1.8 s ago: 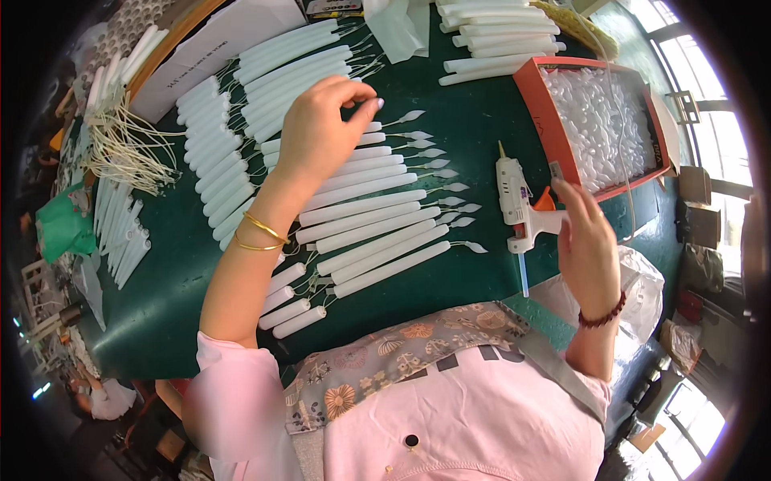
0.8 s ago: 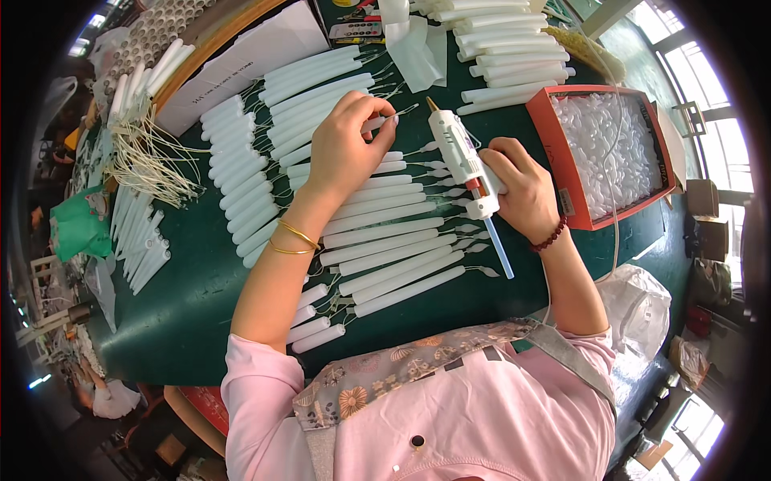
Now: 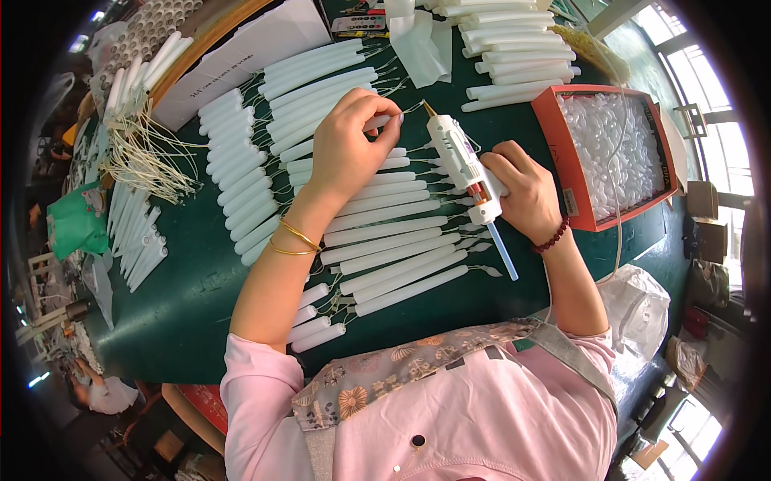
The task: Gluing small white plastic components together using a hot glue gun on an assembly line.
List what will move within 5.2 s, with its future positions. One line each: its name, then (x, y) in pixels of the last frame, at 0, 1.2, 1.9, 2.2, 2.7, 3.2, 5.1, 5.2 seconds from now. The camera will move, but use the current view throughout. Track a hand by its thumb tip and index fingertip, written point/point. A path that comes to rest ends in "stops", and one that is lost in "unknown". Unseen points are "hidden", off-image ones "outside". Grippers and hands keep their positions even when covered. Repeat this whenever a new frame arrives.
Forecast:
white hot glue gun: (464, 165) (523, 215) (523, 215) (523, 215) (523, 215) (523, 215) (465, 155) (464, 155)
white plastic candle body: (357, 129) (360, 134) (359, 126) (359, 127) (359, 127) (360, 127) (347, 142) (347, 142)
flame-shaped plastic tip: hidden hidden (440, 127) (441, 112) (444, 86) (429, 100) (426, 120) (426, 120)
left hand: (395, 118)/(393, 112) (394, 123)/(391, 119) (398, 116)/(394, 113) (397, 117)/(394, 113) (395, 118)/(394, 111) (397, 119)/(395, 112) (411, 106)/(405, 104) (411, 106)/(406, 105)
right hand: (484, 182)/(484, 162) (584, 138)/(581, 128) (456, 129)/(440, 119) (451, 137)/(440, 124) (450, 79)/(441, 78) (436, 85)/(423, 95) (489, 173)/(484, 154) (488, 173)/(483, 154)

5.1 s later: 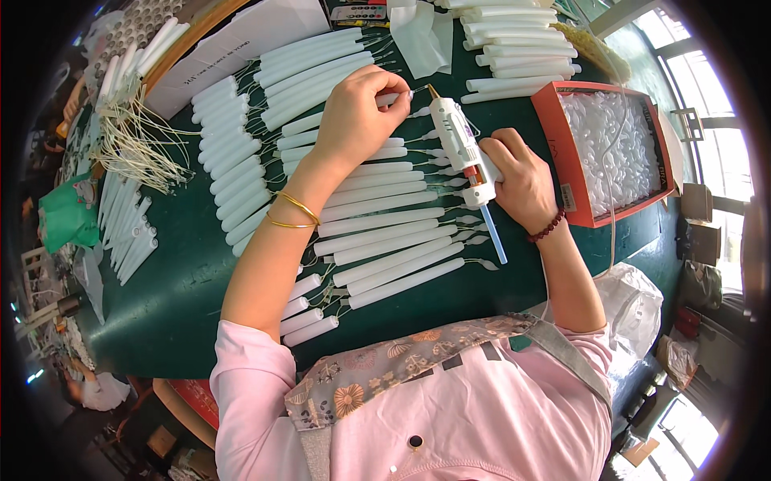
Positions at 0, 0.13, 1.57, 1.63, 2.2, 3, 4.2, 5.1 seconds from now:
white hot glue gun: (463, 147) (462, 147) (519, 200) (519, 200) (519, 200) (519, 200) (443, 131) (506, 180)
white plastic candle body: hidden hidden hidden hidden hidden (323, 90) (339, 94) (339, 100)
flame-shaped plastic tip: hidden hidden hidden (542, 103) (437, 77) (428, 99) stops
left hand: (409, 96)/(403, 94) (409, 96)/(404, 95) (401, 96)/(400, 93) (401, 96)/(401, 92) (403, 95)/(402, 88) (375, 86)/(373, 75) (382, 84)/(378, 80) (373, 87)/(371, 84)
right hand: (486, 166)/(482, 147) (486, 166)/(481, 147) (573, 104)/(570, 98) (552, 88)/(547, 89) (440, 63)/(441, 67) (555, 235)/(546, 198) (463, 155)/(461, 126) (536, 211)/(535, 179)

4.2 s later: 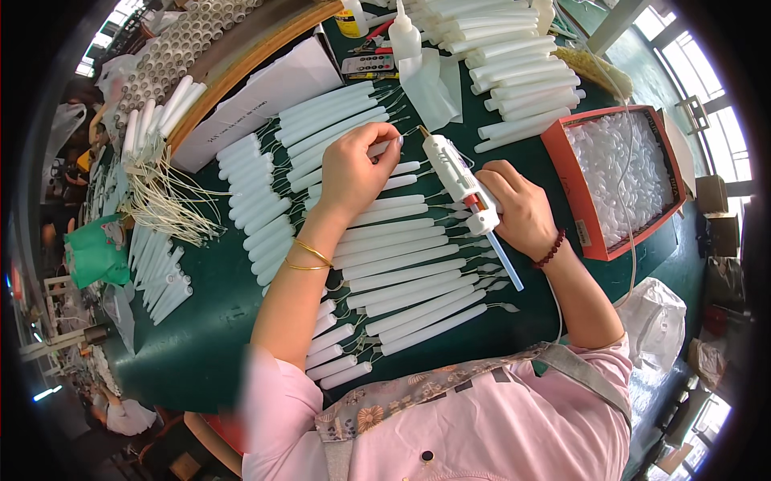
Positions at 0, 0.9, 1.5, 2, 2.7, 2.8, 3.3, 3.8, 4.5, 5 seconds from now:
white hot glue gun: (459, 180) (521, 226) (532, 226) (532, 226) (532, 226) (532, 226) (532, 226) (490, 172) (459, 188) (458, 189)
white plastic candle body: (358, 155) (356, 161) (360, 156) (361, 155) (361, 156) (366, 155) (354, 172) stops
white plastic candle body: hidden hidden hidden hidden hidden hidden (337, 143) (346, 147) (358, 151) (360, 153)
flame-shaped plastic tip: hidden hidden hidden (445, 117) (421, 131) (420, 133) (426, 154) stops
left hand: (397, 140)/(394, 136) (390, 144)/(387, 141) (396, 139)/(394, 136) (399, 141)/(395, 135) (401, 144)/(398, 136) (405, 145)/(402, 137) (379, 128)/(374, 120) (383, 131)/(382, 126) (396, 141)/(394, 135) (398, 146)/(397, 139)
right hand: (480, 203)/(476, 176) (552, 252)/(548, 223) (603, 139)/(599, 128) (456, 116)/(442, 113) (430, 122)/(416, 123) (429, 129)/(415, 125) (572, 262)/(557, 225) (511, 202)/(508, 170) (484, 207)/(476, 183) (485, 208)/(476, 186)

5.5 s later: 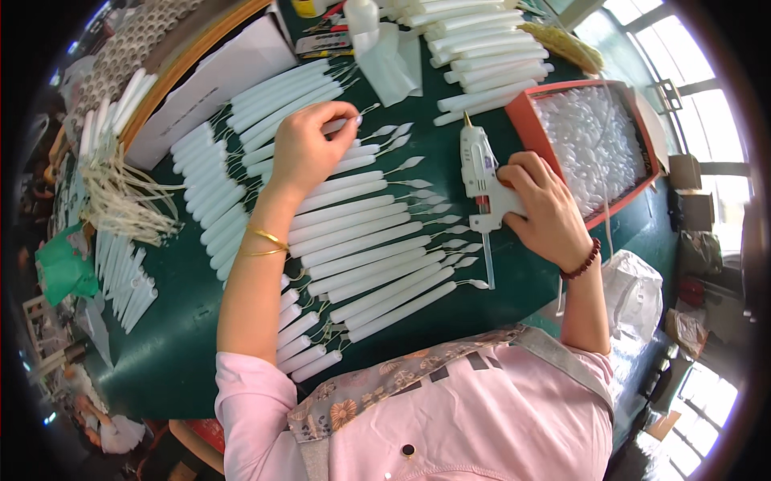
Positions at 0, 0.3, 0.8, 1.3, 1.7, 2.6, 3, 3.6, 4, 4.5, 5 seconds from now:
white hot glue gun: (482, 178) (499, 206) (499, 206) (499, 206) (499, 206) (499, 206) (483, 162) (416, 157) (415, 156) (415, 154) (436, 151)
white plastic candle body: (318, 131) (317, 132) (313, 133) (313, 132) (314, 132) (299, 145) (299, 145) (299, 145) (299, 145) (299, 145) hidden
white plastic candle body: hidden hidden hidden hidden hidden (293, 113) (303, 121) (312, 124) (314, 126) stops
flame-shaped plastic tip: hidden hidden hidden (417, 95) (389, 99) (386, 126) stops
left hand: (354, 120)/(352, 116) (350, 122)/(347, 119) (350, 124)/(349, 114) (350, 120)/(348, 114) (355, 123)/(352, 117) (337, 107)/(330, 100) (345, 104)/(337, 97) (353, 111)/(350, 108) stops
right hand: (511, 211)/(502, 173) (565, 134)/(561, 124) (564, 115)/(554, 102) (434, 91)/(423, 85) (398, 91)/(387, 90) (551, 216)/(538, 181) (514, 205)/(499, 168) (446, 173)/(434, 149) (444, 170)/(434, 150) (441, 171)/(435, 151) (468, 181)/(462, 153)

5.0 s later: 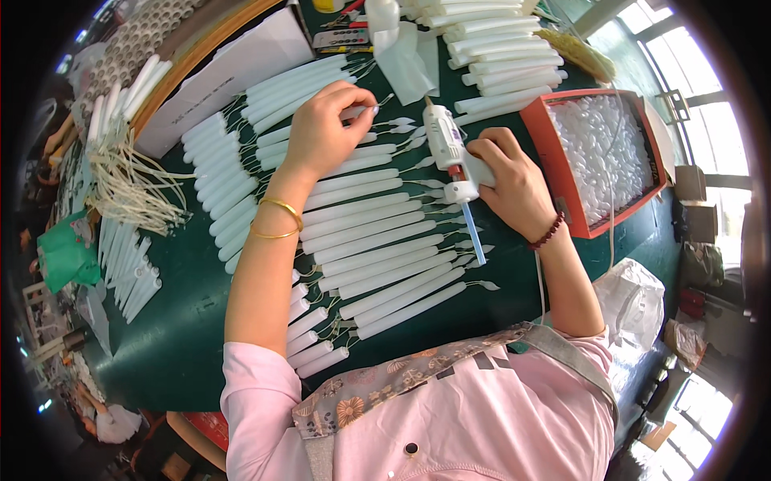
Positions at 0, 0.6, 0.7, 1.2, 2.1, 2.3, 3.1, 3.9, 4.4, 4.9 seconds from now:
white hot glue gun: (449, 152) (507, 213) (507, 213) (507, 213) (507, 213) (507, 213) (507, 213) (485, 168) (427, 138) (425, 143)
white plastic candle body: (333, 119) (332, 120) (332, 120) (333, 119) (327, 119) (327, 118) (330, 117) (312, 130) stops
flame-shaped plastic tip: hidden hidden hidden hidden (392, 98) (394, 98) (391, 97) (390, 114) stops
left hand: (370, 110)/(369, 105) (368, 114)/(368, 108) (366, 115)/(367, 107) (371, 112)/(370, 107) (374, 110)/(371, 105) (375, 111)/(371, 101) (369, 107)/(369, 101) (352, 92)/(347, 86) (363, 97)/(359, 92) (365, 104)/(361, 99)
right hand: (480, 183)/(475, 155) (563, 120)/(561, 110) (555, 120)/(551, 108) (564, 118)/(556, 104) (401, 91)/(398, 81) (400, 91)/(399, 82) (400, 92)/(397, 82) (518, 208)/(502, 166) (452, 160)/(446, 133) (452, 163)/(445, 140)

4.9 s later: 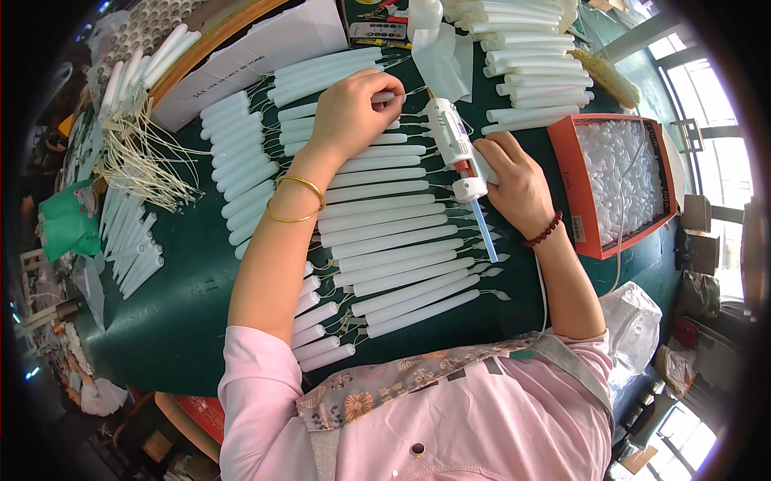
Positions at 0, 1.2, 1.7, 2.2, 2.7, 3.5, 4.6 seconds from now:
white hot glue gun: (455, 147) (528, 228) (537, 233) (537, 233) (537, 233) (537, 233) (460, 141)
flame-shaped plastic tip: hidden hidden hidden (478, 77) (442, 86) (420, 94) (421, 97)
left hand: (400, 100)/(396, 94) (390, 95)/(390, 91) (392, 96)/(394, 90) (396, 98)/(397, 93) (401, 98)/(399, 92) (400, 98)/(398, 94) (402, 86)/(398, 77)
right hand: (480, 169)/(476, 146) (560, 246)/(557, 219) (590, 163)/(583, 149) (487, 72)/(473, 65) (448, 80)/(441, 74) (576, 219)/(559, 194) (491, 165)/(480, 137)

